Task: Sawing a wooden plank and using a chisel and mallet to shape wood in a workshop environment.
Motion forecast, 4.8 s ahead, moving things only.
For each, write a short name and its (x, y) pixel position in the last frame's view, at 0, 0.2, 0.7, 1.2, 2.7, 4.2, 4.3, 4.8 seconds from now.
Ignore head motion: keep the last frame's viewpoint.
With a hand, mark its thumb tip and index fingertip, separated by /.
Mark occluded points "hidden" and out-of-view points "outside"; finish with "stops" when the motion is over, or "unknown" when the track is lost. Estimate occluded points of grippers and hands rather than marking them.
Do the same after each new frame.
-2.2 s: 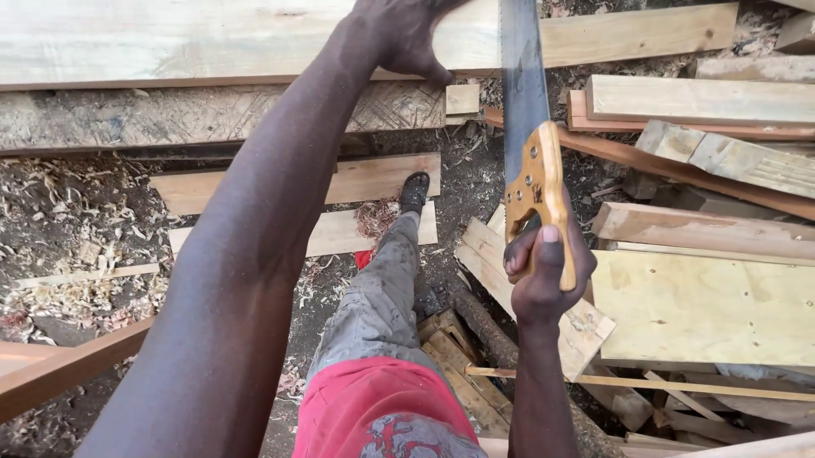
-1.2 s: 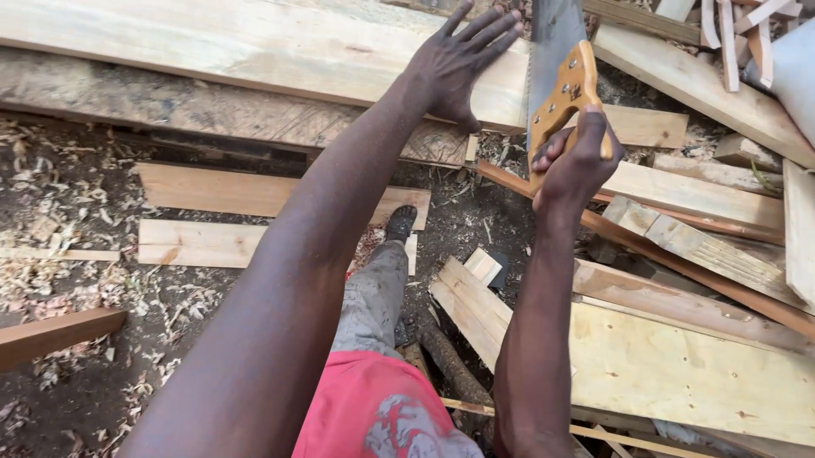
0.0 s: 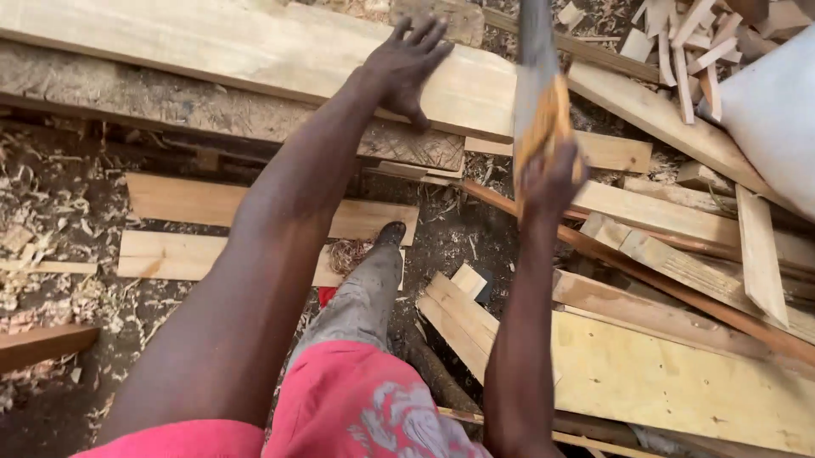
hand saw with orange wooden handle: (537, 70) (516, 238) outside (536, 115) (515, 233) (517, 189) (506, 249) outside
long pale wooden plank: (216, 36) (242, 45) outside (182, 13) (228, 14) (209, 10) (216, 17) (131, 8)
left hand: (432, 133)/(456, 40) (424, 125)/(450, 27) (425, 117)/(453, 26) (432, 123)/(452, 20) (428, 119)/(455, 15) (430, 109)/(450, 6) (428, 110)/(448, 7) (416, 119)/(439, 23)
right hand: (566, 133)/(539, 130) (535, 365)/(503, 380) (562, 91)/(555, 101) (534, 217)/(546, 222) (520, 344)/(505, 356) (517, 310)/(529, 298) (511, 399)/(481, 403) (560, 57)/(564, 69)

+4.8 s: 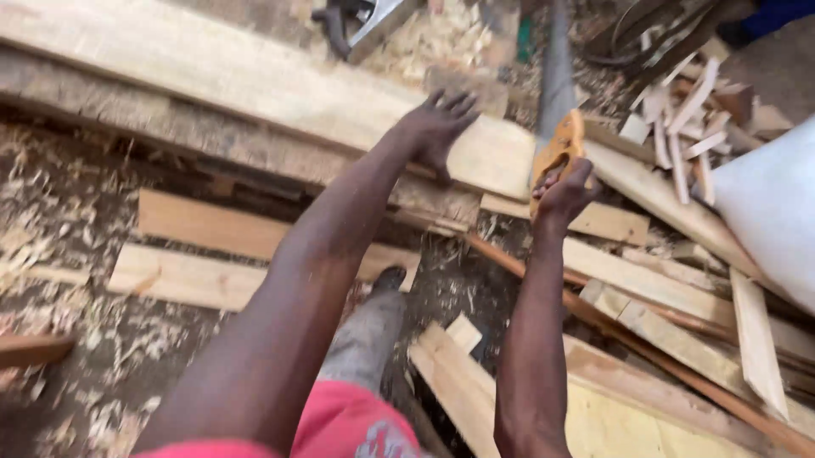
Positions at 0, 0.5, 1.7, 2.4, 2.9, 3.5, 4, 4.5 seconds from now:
hand saw with orange wooden handle: (556, 102) (533, 237) (547, 174) (545, 162) (515, 305) (545, 195) (563, 97) (515, 326)
long pale wooden plank: (223, 70) (272, 72) hidden (249, 72) (291, 69) (266, 71) (284, 60) hidden
left hand: (448, 191)/(478, 114) (455, 180)/(485, 99) unknown
right hand: (581, 157)/(582, 165) (509, 348)/(528, 357) (564, 241)/(541, 259) (552, 250)/(545, 248) (506, 433)/(478, 447) (548, 296)/(545, 289) (574, 177)/(568, 173) (508, 440)/(514, 442)

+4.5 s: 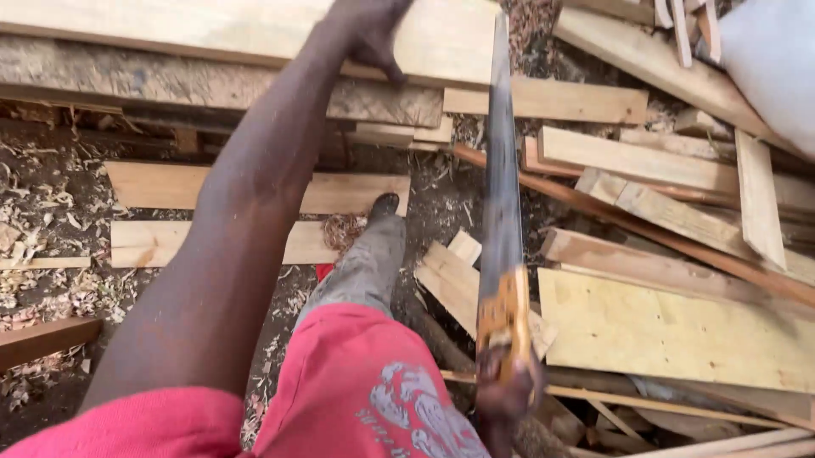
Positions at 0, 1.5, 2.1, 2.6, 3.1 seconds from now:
hand saw with orange wooden handle: (502, 229) (512, 34) (508, 17) (572, 159) (641, 284)
right hand: (507, 334)/(513, 334) (536, 120)/(523, 125) (527, 104)/(538, 110) (550, 281)/(541, 291) (591, 365)/(571, 375)

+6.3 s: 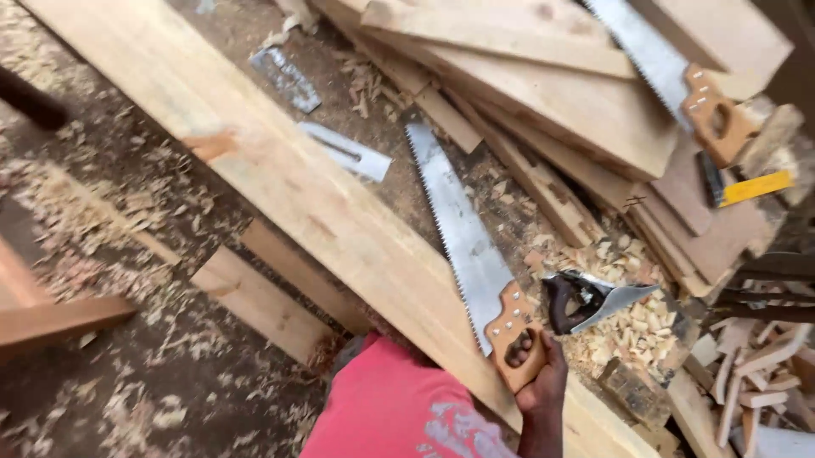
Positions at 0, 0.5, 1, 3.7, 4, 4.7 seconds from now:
hand saw with orange wooden handle: (474, 261) (488, 256) (455, 197) stops
shiny slotted plane blade: (346, 151) (346, 151) (355, 152) hidden hidden (318, 204)
clear plastic sleeve: hidden hidden hidden outside outside (311, 57)
right hand: (544, 332)/(534, 336) (556, 331)/(542, 336) (558, 338)/(563, 332) unknown

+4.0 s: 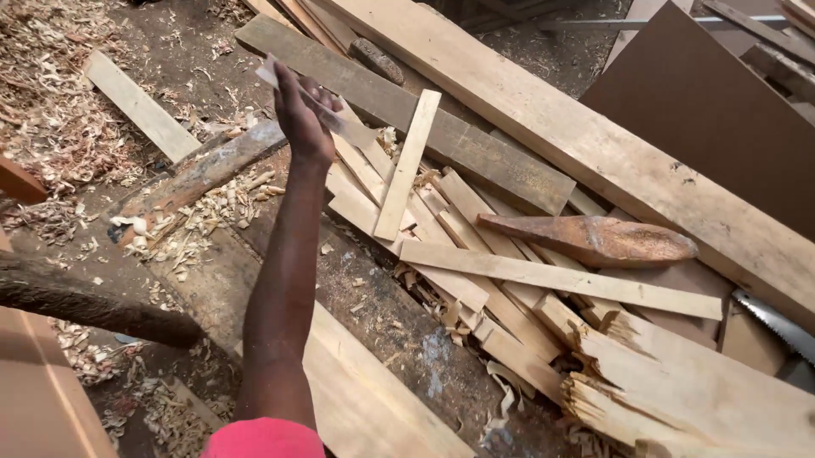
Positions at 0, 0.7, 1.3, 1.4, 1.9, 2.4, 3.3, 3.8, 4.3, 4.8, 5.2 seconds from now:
clear plastic sleeve: (312, 102) outside outside outside outside outside outside outside outside outside outside
left hand: (279, 67)/(299, 80) outside outside outside outside outside outside outside outside outside outside
right hand: (506, 434)/(494, 414) outside outside outside outside outside outside outside outside outside outside

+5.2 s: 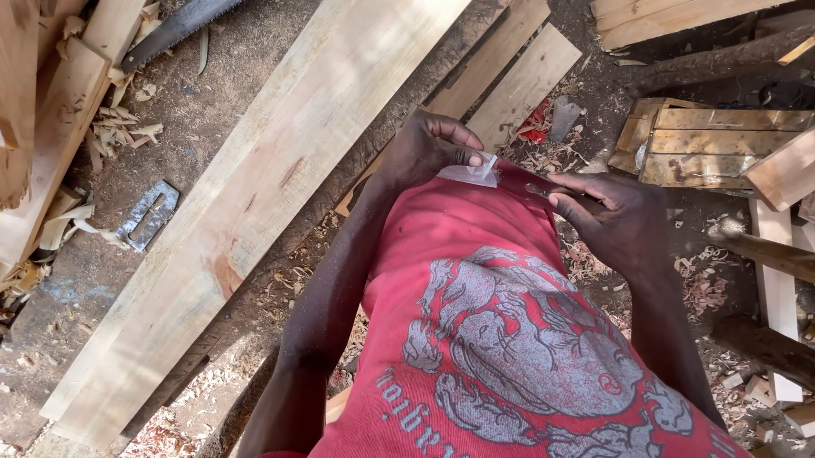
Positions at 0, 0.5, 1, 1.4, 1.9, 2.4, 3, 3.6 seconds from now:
shiny slotted plane blade: (536, 190) (535, 195) (531, 194) (527, 189) (533, 185) (535, 188) (538, 192) (614, 291)
clear plastic sleeve: (466, 170) (465, 183) (463, 178) (468, 177) (475, 178) (514, 86) (562, 151) (625, 286)
left hand: (484, 159)/(481, 153) (485, 160)/(488, 155) (477, 158)/(483, 151) (483, 154)/(487, 148) (510, 168)/(514, 159) (556, 181)/(573, 168) (535, 198)/(529, 181) (560, 306)/(576, 278)
right hand: (551, 196)/(555, 175) (551, 211)/(553, 187) (552, 206)/(552, 184) (549, 200)/(547, 178) (559, 197)/(554, 177) (528, 182)/(527, 178) (564, 209)/(544, 212) (618, 302)/(602, 292)

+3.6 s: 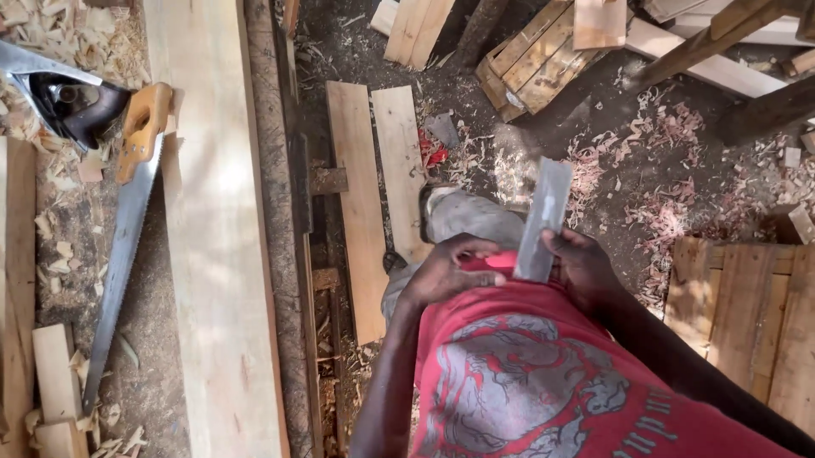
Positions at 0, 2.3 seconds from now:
right hand: (549, 235)/(538, 236) (633, 69)/(630, 62)

